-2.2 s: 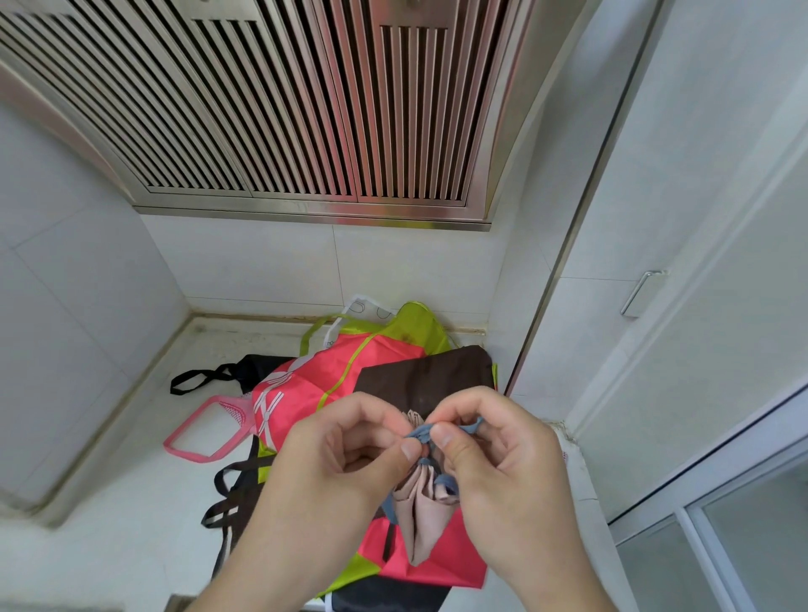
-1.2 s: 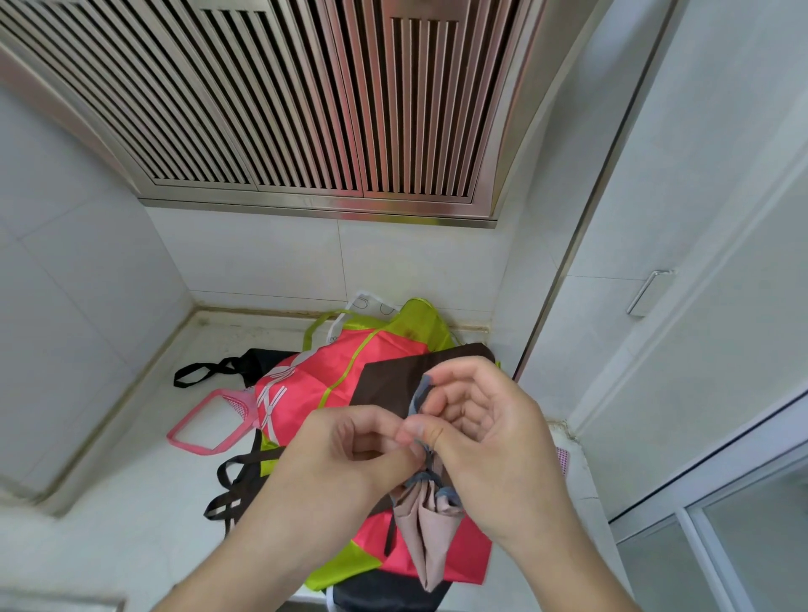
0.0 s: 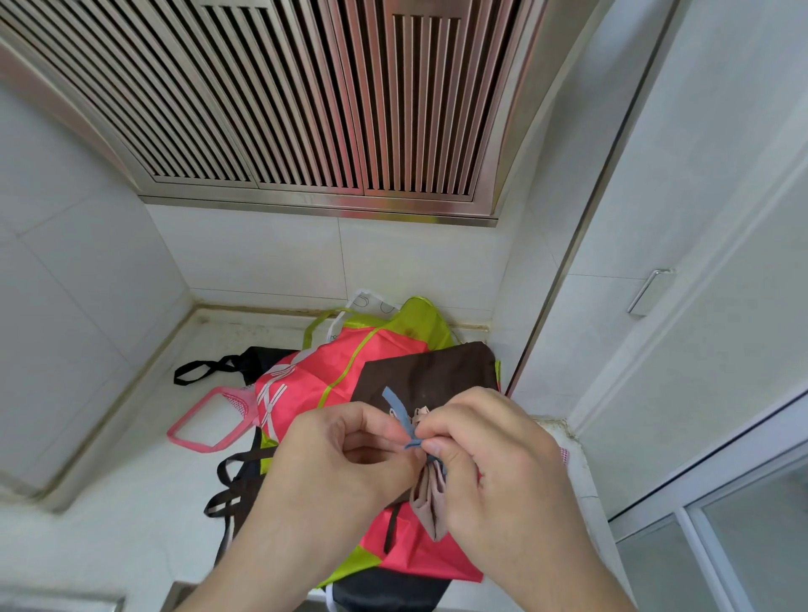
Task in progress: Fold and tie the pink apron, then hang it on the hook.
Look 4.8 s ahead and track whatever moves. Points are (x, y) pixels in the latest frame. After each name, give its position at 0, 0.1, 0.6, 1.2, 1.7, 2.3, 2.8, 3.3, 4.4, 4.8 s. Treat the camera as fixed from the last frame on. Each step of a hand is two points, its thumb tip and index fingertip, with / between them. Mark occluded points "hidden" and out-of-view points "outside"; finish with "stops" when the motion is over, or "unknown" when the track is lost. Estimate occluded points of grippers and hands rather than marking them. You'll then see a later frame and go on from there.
pale pink apron with blue straps: (428, 490) (430, 494) (434, 489) (417, 475) (413, 500) (416, 501) (419, 487) (420, 476) (391, 456) (347, 504)
left hand: (424, 457)/(417, 449) (424, 456)/(415, 449) (421, 452)/(419, 454) (395, 455)/(404, 451) (379, 445)/(412, 436) (406, 457)/(410, 464) (393, 448)/(401, 454) (383, 454)/(388, 454) (419, 518)/(406, 400) (361, 485)/(345, 406)
right hand: (445, 434)/(425, 436) (444, 435)/(429, 440) (441, 438)/(421, 439) (429, 445)/(419, 459) (423, 445)/(403, 451) (422, 432)/(399, 442) (413, 441)/(403, 437) (453, 426)/(441, 437) (456, 432)/(441, 415) (353, 477)/(347, 447)

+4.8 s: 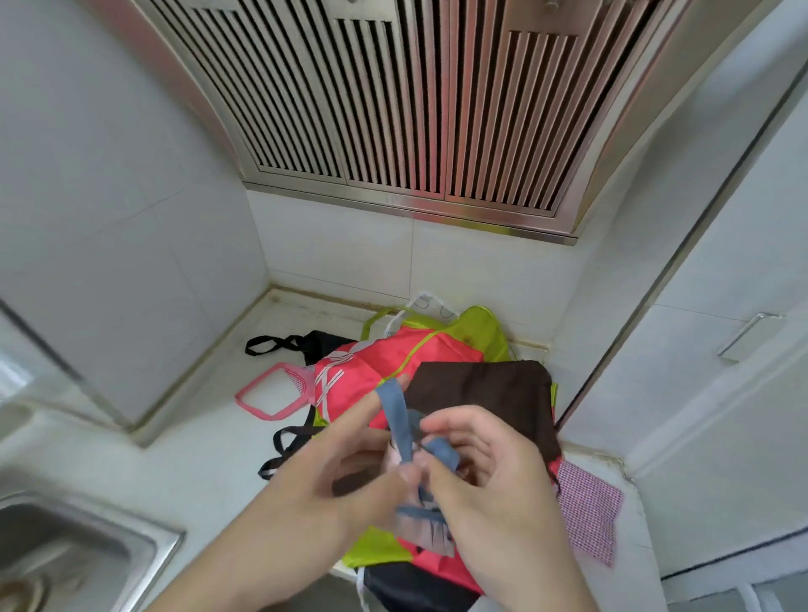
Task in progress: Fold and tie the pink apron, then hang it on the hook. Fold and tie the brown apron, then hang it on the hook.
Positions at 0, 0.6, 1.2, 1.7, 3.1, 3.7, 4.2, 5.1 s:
pale pink apron with blue straps: (417, 486) outside hidden hidden hidden hidden hidden hidden
brown apron: (477, 391) (477, 391) (477, 391) (477, 391) (477, 391) (425, 436) (362, 370) (363, 314)
left hand: (439, 469)/(425, 395) outside unknown
right hand: (417, 464)/(418, 435) outside unknown

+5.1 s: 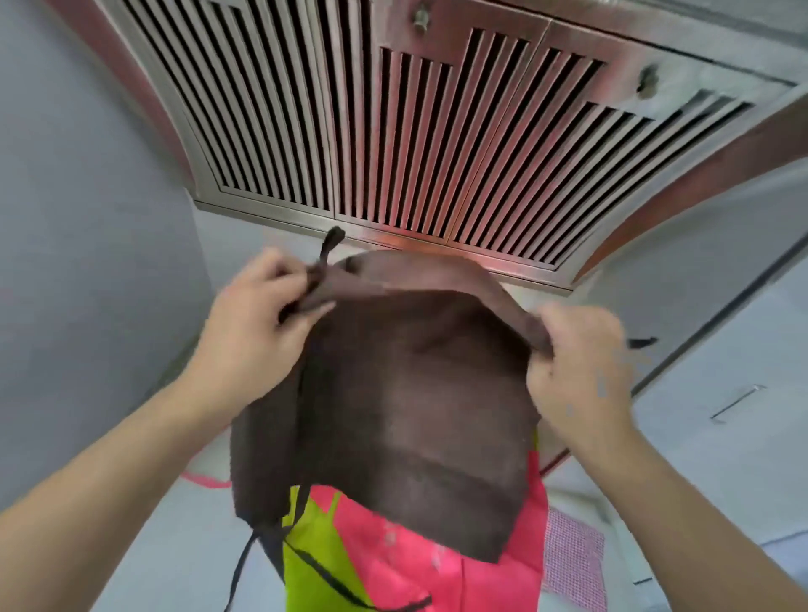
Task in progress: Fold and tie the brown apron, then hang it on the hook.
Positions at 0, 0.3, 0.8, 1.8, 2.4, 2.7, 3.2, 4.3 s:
brown apron: (398, 404) (404, 428) (402, 521) (377, 512) (369, 528) (369, 506) (386, 482) (402, 467)
left hand: (326, 312)/(311, 317) (304, 336)/(314, 340) (313, 398)/(305, 403) (241, 605)/outside (283, 481)/(292, 481) (316, 391)/(303, 384) (319, 385)/(315, 385) (334, 372)/(339, 347)
right hand: (546, 344)/(533, 333) (567, 390)/(543, 367) (540, 441)/(541, 450) outside (463, 510)/(477, 510) (460, 416)/(464, 417) (502, 414)/(499, 402) (510, 380)/(532, 361)

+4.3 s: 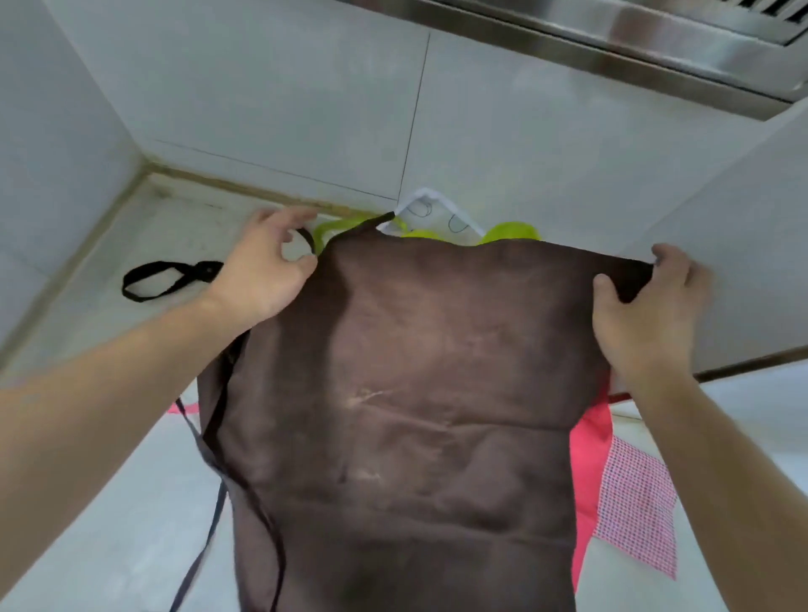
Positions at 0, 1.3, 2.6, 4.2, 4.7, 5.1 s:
brown apron: (417, 410) (383, 422) (368, 445) outside (377, 573) (384, 512)
left hand: (311, 258)/(318, 217) (41, 472)/(46, 491) (251, 506)/(233, 526) unknown
right hand: (607, 279)/(653, 247) (394, 573)/(394, 489) outside/(532, 583) outside outside (573, 480)/(584, 506)

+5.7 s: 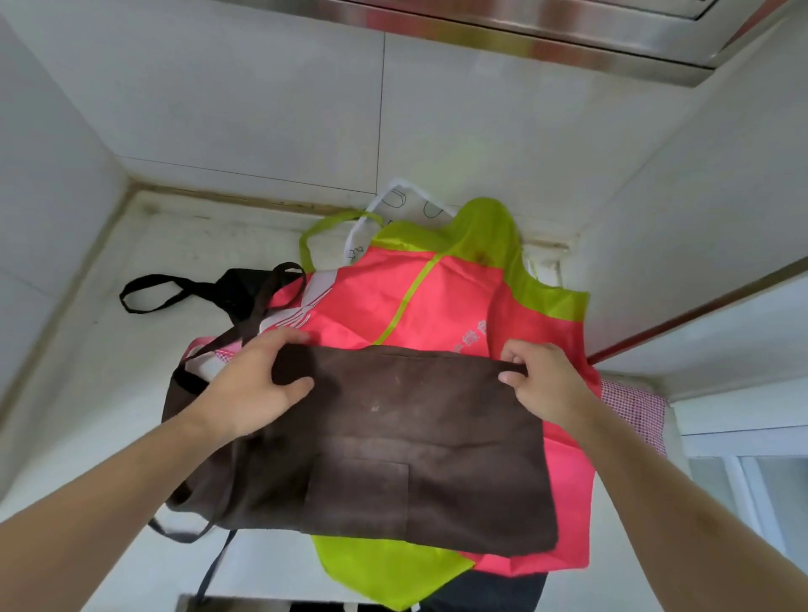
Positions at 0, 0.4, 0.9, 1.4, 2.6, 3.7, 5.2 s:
brown apron: (379, 439) (383, 448) (386, 432) (399, 400) (410, 424) (382, 437) (369, 433)
left hand: (309, 380)/(312, 339) (370, 397)/(379, 376) (298, 377)/(293, 366) (250, 363)/(244, 367) (240, 459)/(230, 418) (221, 479)/(228, 446) (236, 478)/(250, 448)
right hand: (504, 380)/(504, 371) (524, 395)/(517, 395) (558, 400)/(558, 403) (525, 433)/(537, 402) (401, 515)/(400, 496) (374, 379)/(371, 344) (349, 251)/(348, 219)

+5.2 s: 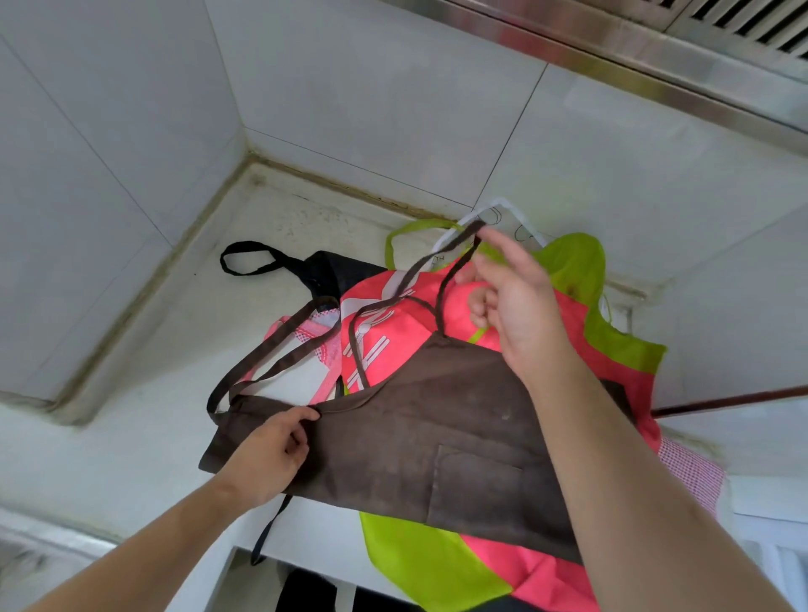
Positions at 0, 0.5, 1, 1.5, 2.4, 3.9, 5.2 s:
brown apron: (436, 435) (445, 447) (445, 447) (435, 509) (419, 470) (422, 469) (397, 459)
left hand: (301, 450)/(319, 424) (317, 497)/(310, 417) (298, 502)/(341, 471) (300, 481)/(277, 486) (370, 488)/(363, 435) (379, 584)/(403, 595) (461, 514)/(474, 430)
right hand: (475, 260)/(478, 230) (471, 606)/(474, 532) (528, 600)/(516, 531) (600, 581)/(596, 579) (513, 545)/(524, 486) (490, 543)/(485, 524) (609, 505)/(615, 510)

